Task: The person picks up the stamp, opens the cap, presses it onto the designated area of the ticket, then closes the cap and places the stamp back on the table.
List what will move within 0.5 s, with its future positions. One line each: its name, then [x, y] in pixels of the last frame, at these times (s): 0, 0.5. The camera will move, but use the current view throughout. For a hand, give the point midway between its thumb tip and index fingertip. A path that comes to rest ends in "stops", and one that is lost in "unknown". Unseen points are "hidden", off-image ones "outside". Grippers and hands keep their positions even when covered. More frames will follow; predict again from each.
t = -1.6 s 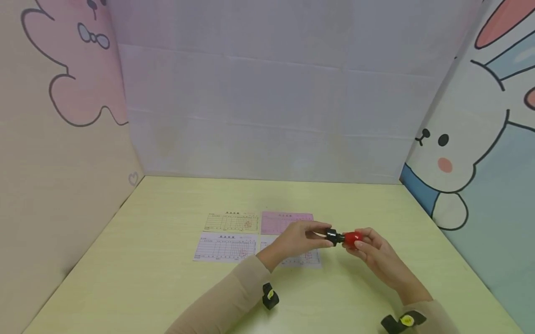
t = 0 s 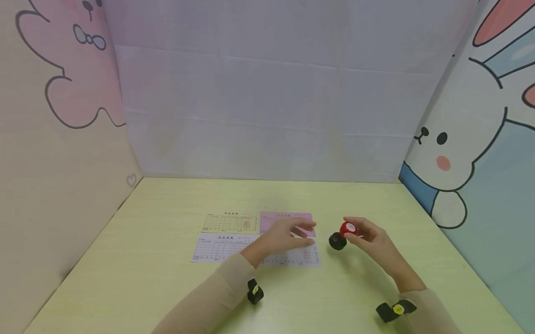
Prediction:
left hand: [314, 234] [302, 231]

